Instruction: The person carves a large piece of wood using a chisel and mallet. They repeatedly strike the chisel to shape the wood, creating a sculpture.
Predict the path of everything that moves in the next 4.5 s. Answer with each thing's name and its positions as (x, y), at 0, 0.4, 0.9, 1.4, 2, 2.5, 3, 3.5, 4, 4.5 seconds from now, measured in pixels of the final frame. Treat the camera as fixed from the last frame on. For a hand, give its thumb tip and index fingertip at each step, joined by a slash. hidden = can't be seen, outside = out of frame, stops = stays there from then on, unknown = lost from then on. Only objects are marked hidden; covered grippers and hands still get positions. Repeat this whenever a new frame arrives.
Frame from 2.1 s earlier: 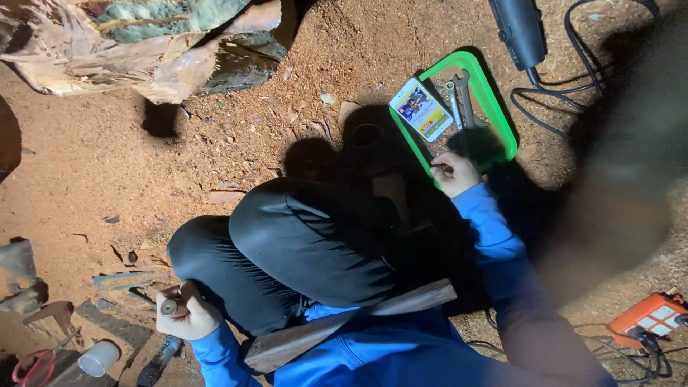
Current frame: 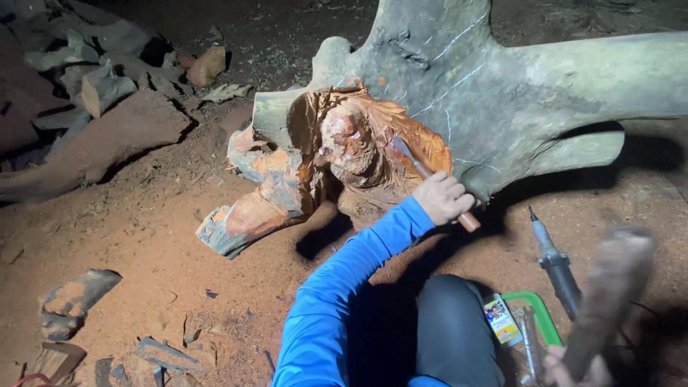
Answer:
wooden club mallet: (602, 306) (509, 244) (532, 258) (482, 228) (481, 223) (509, 242) (492, 222) (526, 249) (534, 271) (493, 277)
wood-handled carving chisel: (434, 184) (448, 180) (439, 176) (440, 174) (432, 166) (447, 177) (443, 165) (440, 156) (457, 250) (381, 191)
left hand: (474, 202)/(461, 204) (485, 195)/(474, 196) (473, 185)/(464, 189) (466, 182)/(464, 182) (463, 176)/(463, 177) (486, 185)/(478, 188) (476, 177)/(470, 173) (470, 159)/(467, 162) (486, 273)/(482, 266) (423, 191)/(409, 205)
right hand: (550, 363)/(563, 359) (454, 261)/(456, 265) (457, 260)/(460, 265) (426, 262)/(433, 264) (426, 260)/(433, 264) (445, 267)/(443, 267) (433, 256)/(435, 260) (452, 250)/(455, 255) (485, 295)/(484, 292) (480, 306)/(464, 302)

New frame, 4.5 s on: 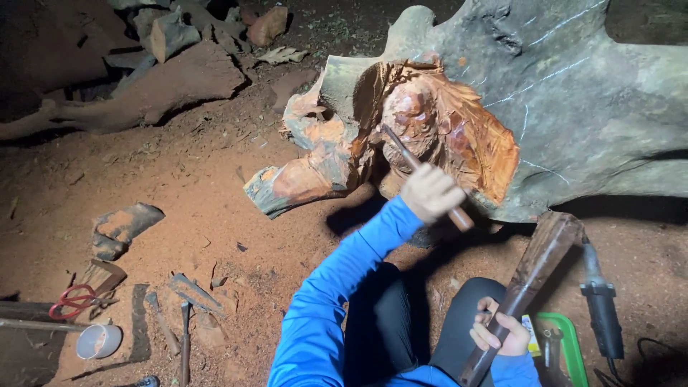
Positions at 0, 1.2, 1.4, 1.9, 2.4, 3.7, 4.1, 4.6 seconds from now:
wooden club mallet: (523, 290) (534, 294) (532, 295) (609, 299) (537, 232) (569, 273) (503, 249) (597, 269)
wood-handled carving chisel: (426, 177) (433, 265) (433, 263) (470, 202) (464, 193) (456, 197) (448, 206) (467, 191)
left hand: (471, 186)/(452, 198) (437, 271)/(431, 266) (436, 269)/(430, 264) (514, 217)/(505, 213) (504, 199)/(492, 202) (494, 200)/(483, 205) (479, 217)/(474, 203) (503, 205)/(499, 205)
right hand: (499, 316)/(482, 308) (523, 376)/(494, 362) (528, 337)/(499, 325) (539, 324)/(532, 315) (489, 271)/(494, 277) (499, 271)/(504, 268) (474, 272)/(476, 269) (529, 300)/(533, 298)

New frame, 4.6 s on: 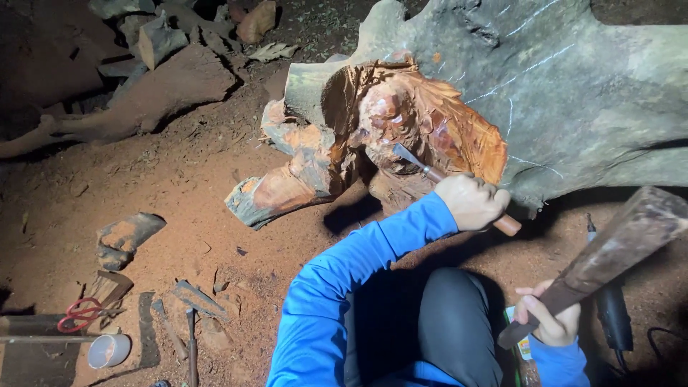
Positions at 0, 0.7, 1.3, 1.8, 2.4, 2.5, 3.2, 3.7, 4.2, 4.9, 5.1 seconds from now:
wooden club mallet: (597, 263) (532, 247) (530, 271) (571, 272) (550, 260) (534, 259) (584, 283) (517, 248) (508, 264) (456, 332) (449, 334)
wood-handled carving chisel: (457, 189) (450, 190) (454, 190) (455, 187) (453, 182) (453, 182) (443, 188) (428, 191) (410, 211) (342, 203) (342, 199)
left hand: (494, 202)/(490, 202) (487, 205)/(483, 200) (502, 206)/(488, 206) (497, 198)/(488, 199) (495, 192)/(488, 190) (494, 195)/(488, 189) (485, 204)/(475, 201) (469, 223)/(461, 211) (457, 243)/(444, 228) (345, 209)/(324, 215) (343, 203)/(325, 208)
right hand: (527, 298)/(531, 295) (454, 274)/(463, 281) (475, 306)/(484, 310) (488, 294)/(493, 296) (475, 286)/(484, 288) (470, 287)/(480, 290) (493, 296)/(506, 301) (478, 261)/(492, 262) (480, 279)/(491, 278) (456, 355)/(479, 347) (450, 360)/(470, 349)

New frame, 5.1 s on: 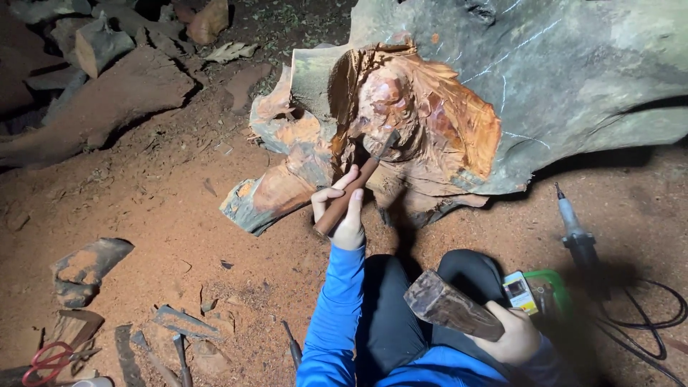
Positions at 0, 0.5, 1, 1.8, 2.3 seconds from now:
wooden club mallet: (462, 310) (408, 315) (405, 283) (411, 299) (447, 332)
wood-handled carving chisel: (356, 186) (388, 192) (384, 190) (394, 189) (370, 226)
left hand: (358, 190)/(339, 198) (398, 196)/(389, 196) (398, 193)/(388, 189) (408, 194)/(397, 195) (380, 225)/(371, 218)
right hand: (467, 334)/(484, 320) (444, 302)/(439, 286) (435, 285)/(439, 275) (441, 295)/(446, 282) (474, 357)/(467, 318)

